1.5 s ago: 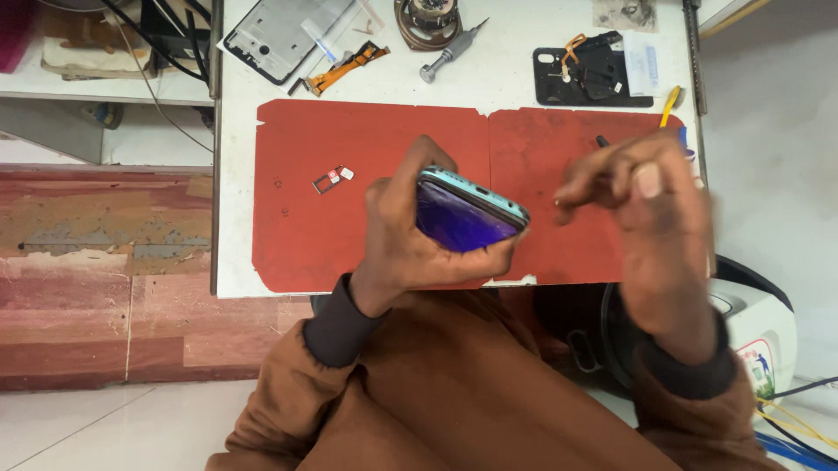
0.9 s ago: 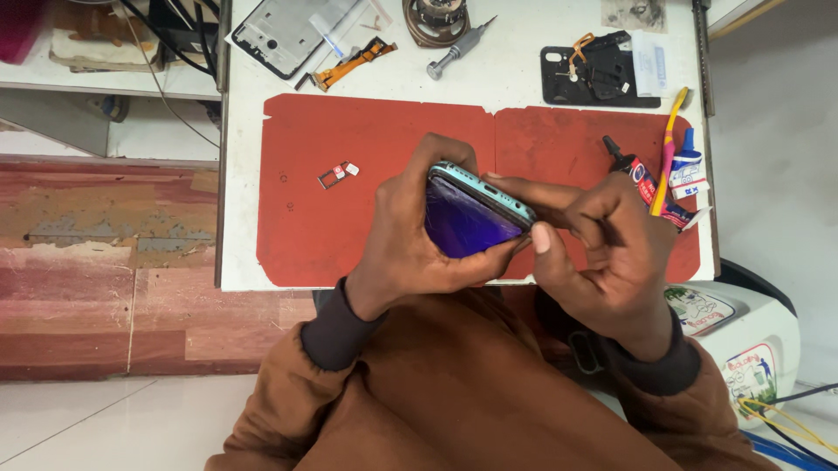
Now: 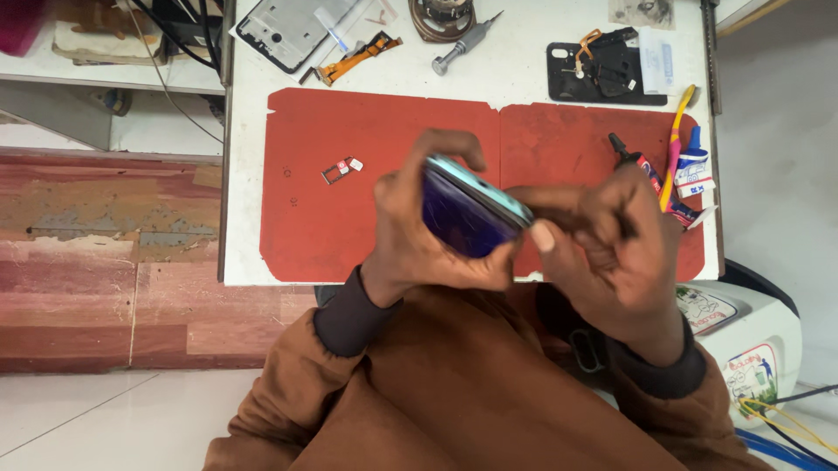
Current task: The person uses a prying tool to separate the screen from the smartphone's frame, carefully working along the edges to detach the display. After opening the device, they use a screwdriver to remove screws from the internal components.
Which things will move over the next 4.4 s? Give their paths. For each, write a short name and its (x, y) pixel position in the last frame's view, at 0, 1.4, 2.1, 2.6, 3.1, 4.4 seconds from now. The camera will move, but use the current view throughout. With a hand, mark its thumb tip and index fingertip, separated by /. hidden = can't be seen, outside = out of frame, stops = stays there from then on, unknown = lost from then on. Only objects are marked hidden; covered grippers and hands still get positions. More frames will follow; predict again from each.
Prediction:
smartphone with cracked screen: (471, 209) (506, 215) (515, 219) (528, 212) (536, 206) (538, 181)
teal phone back cover with black inside: (481, 187) (521, 203) (520, 200) (538, 193) (547, 186) (546, 149)
small flat black prying tool: hidden (612, 157) (544, 205) hidden hidden (673, 178)
left hand: (514, 231)/(468, 152) (537, 230)/(508, 184) (545, 232)/(520, 188) (563, 228)/(534, 196) (560, 213)/(527, 187) (546, 199)/(490, 111)
right hand: (543, 234)/(596, 227) (620, 177)/(622, 164) (558, 200)/(580, 175) (573, 204)/(596, 203) (580, 210)/(577, 200) (586, 190)/(659, 188)

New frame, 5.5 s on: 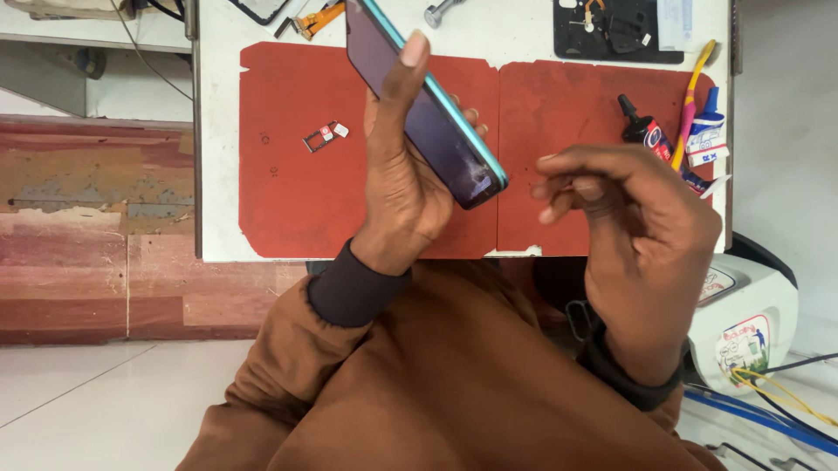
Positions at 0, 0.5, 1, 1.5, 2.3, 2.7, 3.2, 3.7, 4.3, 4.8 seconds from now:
smartphone with cracked screen: (423, 105) (416, 107) (409, 110) (399, 110) (412, 127) (421, 131) (420, 130) (410, 131) (411, 133) (418, 138)
teal phone back cover with black inside: (439, 92) (430, 98) (424, 97) (425, 85) (433, 109) (444, 112) (449, 111) (446, 104) (442, 108) (448, 115)
small flat black prying tool: hidden (524, 184) (518, 190) (506, 164) (514, 194) (518, 209) (508, 174) (498, 171) (495, 162) (498, 160)
left hand: (405, 60)/(417, 62) (407, 80)/(404, 71) (413, 82)/(389, 71) (430, 91)/(397, 96) (415, 100)/(395, 87) (424, 105)/(397, 83) (442, 113)/(400, 87) (459, 120)/(412, 105) (443, 110)/(409, 106) (433, 116)/(403, 97)
right hand: (577, 173)/(560, 163) (529, 199)/(547, 177) (527, 200)/(542, 189) (517, 176)/(522, 165) (522, 196)/(526, 179) (523, 207)/(532, 208) (516, 184)/(532, 173) (500, 176)/(509, 179) (500, 165)/(504, 154) (508, 173)/(522, 151)

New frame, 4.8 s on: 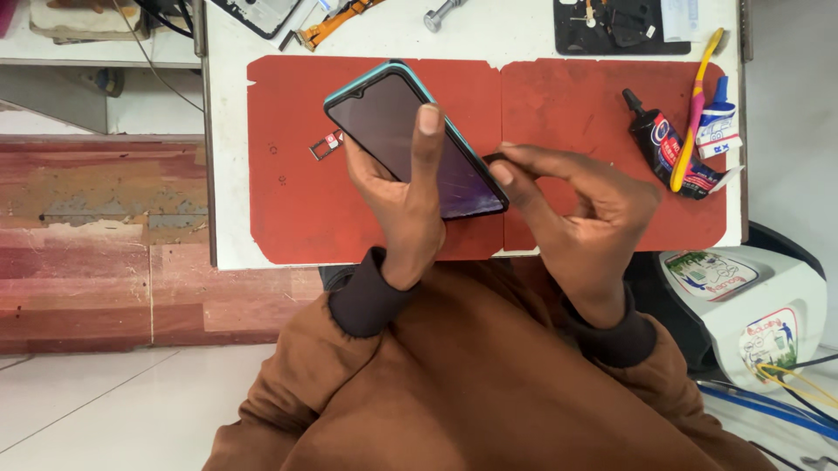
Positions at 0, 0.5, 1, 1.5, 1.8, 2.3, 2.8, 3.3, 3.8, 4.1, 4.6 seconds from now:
smartphone with cracked screen: (415, 141) (413, 142) (409, 147) (409, 151) (417, 145) (428, 139) (434, 134) (453, 147) (423, 122) (456, 114) (453, 116)
teal phone back cover with black inside: (443, 118) (441, 115) (441, 115) (446, 120) (458, 121) (475, 116) (479, 100) (467, 82) (448, 98) (470, 98) (471, 102)
small flat black prying tool: (494, 158) (492, 156) (485, 160) (477, 163) (485, 162) (488, 166) (494, 151) (515, 164) hidden hidden hidden
left hand: (427, 119)/(400, 103) (417, 124)/(397, 105) (396, 130)/(392, 112) (388, 132)/(393, 117) (395, 118)/(409, 115) (410, 93)/(413, 110) (424, 106)/(422, 113) (454, 126)/(429, 128) (364, 86)/(365, 64) (508, 153)/(442, 80) (518, 178)/(431, 70)
right hand: (504, 170)/(516, 149) (497, 166)/(513, 150) (476, 174)/(483, 179) (477, 182)/(486, 169) (497, 183)/(501, 168) (492, 183)/(504, 160) (501, 156)/(509, 135) (527, 172)/(540, 165) (523, 182)/(493, 168) (532, 197)/(525, 159) (527, 204)/(531, 174)

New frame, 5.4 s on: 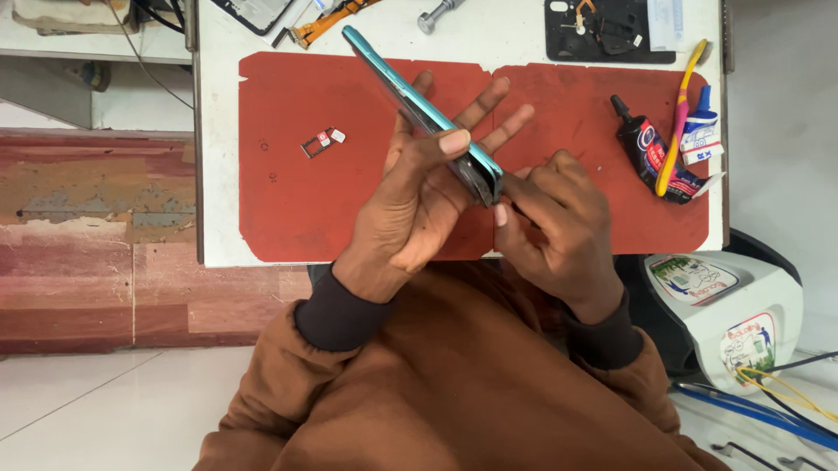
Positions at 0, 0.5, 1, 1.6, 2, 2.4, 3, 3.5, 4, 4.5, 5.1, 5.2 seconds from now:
smartphone with cracked screen: (422, 120) (426, 120) (432, 122) (461, 152) (461, 165) (443, 155) (369, 171) (420, 208) (429, 205) (420, 203) (465, 164) (477, 157)
teal phone back cover with black inside: (426, 105) (431, 104) (439, 107) (501, 141) (507, 128) (493, 132) (541, 115) (463, 151) (379, 149) (395, 162) stops
left hand: (460, 140)/(432, 68) (469, 145)/(426, 65) (487, 187)/(408, 64) (509, 234)/(422, 95) (506, 254)/(423, 91) (478, 235)/(409, 73) (402, 216)/(393, 69) (460, 273)/(425, 103) (467, 209)/(400, 94) (426, 177)/(397, 104) (463, 139)/(465, 86) (477, 133)/(482, 88)
right hand: (496, 202)/(502, 184) (492, 205)/(505, 199) (496, 212)/(496, 181) (506, 211)/(501, 201) (523, 180)/(531, 180) (543, 178)/(537, 181) (587, 150)/(574, 166) (496, 174)/(482, 188) (441, 193)/(435, 172) (529, 198)/(525, 180) (650, 189)/(698, 136) (674, 201)/outside

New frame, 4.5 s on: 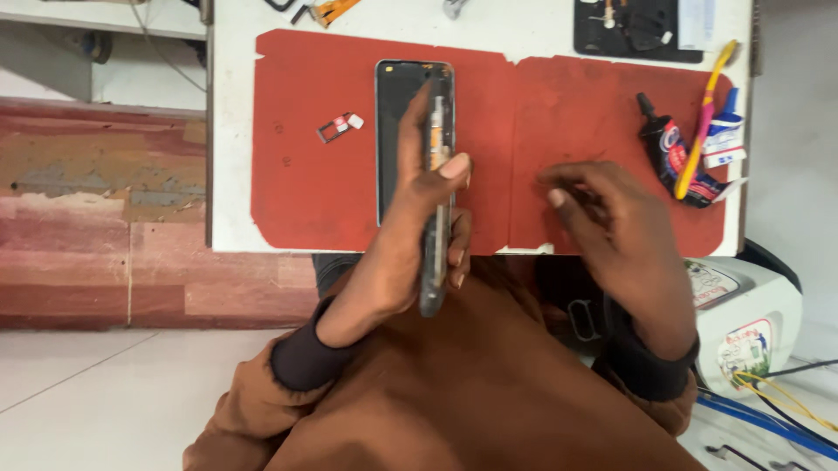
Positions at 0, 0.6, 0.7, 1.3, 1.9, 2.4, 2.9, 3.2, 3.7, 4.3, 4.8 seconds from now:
smartphone with cracked screen: (439, 194) (483, 156) (494, 149) (517, 169) stops
silver precision screwdriver: (454, 7) (454, 7) (454, 7) (454, 7) (454, 7) outside (489, 30) (533, 38) (638, 84) (628, 73) (613, 90)
SIM tray with cards: (338, 127) (338, 127) (338, 127) (338, 127) (338, 127) (338, 127) (346, 129) (348, 130) (350, 130) (395, 154) (438, 177)
left hand: (453, 166)/(421, 88) (489, 130)/(491, 74) (504, 124)/(508, 77) (547, 139)/(509, 72) (550, 175)/(522, 75) (542, 213)/(553, 142) (351, 132)/(338, 89) (362, 125)/(352, 110) (346, 131)/(345, 125) (453, 173)/(437, 146) (445, 163)/(436, 145)
right hand: (550, 195)/(546, 175) (676, 192)/(735, 140) (702, 207)/outside (492, 469)/(456, 442) (554, 229)/(551, 173) (504, 31)/(486, 6) (519, 48)/(491, 16) (558, 39)/(549, 19) (642, 83)/(664, 68) (642, 73)/(688, 18) (625, 79)/(654, 35)

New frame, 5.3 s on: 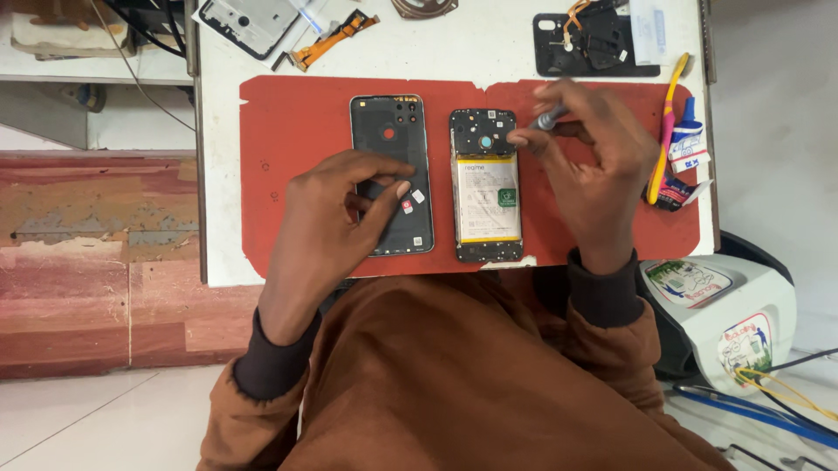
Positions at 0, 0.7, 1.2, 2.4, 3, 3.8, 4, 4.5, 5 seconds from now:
silver precision screwdriver: (545, 122) (559, 125) (552, 132) (561, 127) (556, 129) (554, 129) (544, 140) (548, 120) (549, 125)
left hand: (402, 184)/(407, 167) (347, 130)/(348, 119) (353, 139)/(354, 134) (353, 140)/(354, 138) (351, 138)/(354, 134) (453, 199)/(444, 171) (473, 200)/(462, 190) (405, 192)/(383, 186) (412, 202)/(384, 190)
right hand: (517, 130)/(546, 94) (585, 118)/(587, 83) (589, 131)/(576, 90) (565, 129)/(595, 84) (561, 130)/(590, 89) (538, 143)/(608, 77) (531, 153)/(600, 83) (538, 127)/(591, 78) (520, 133)/(556, 93)

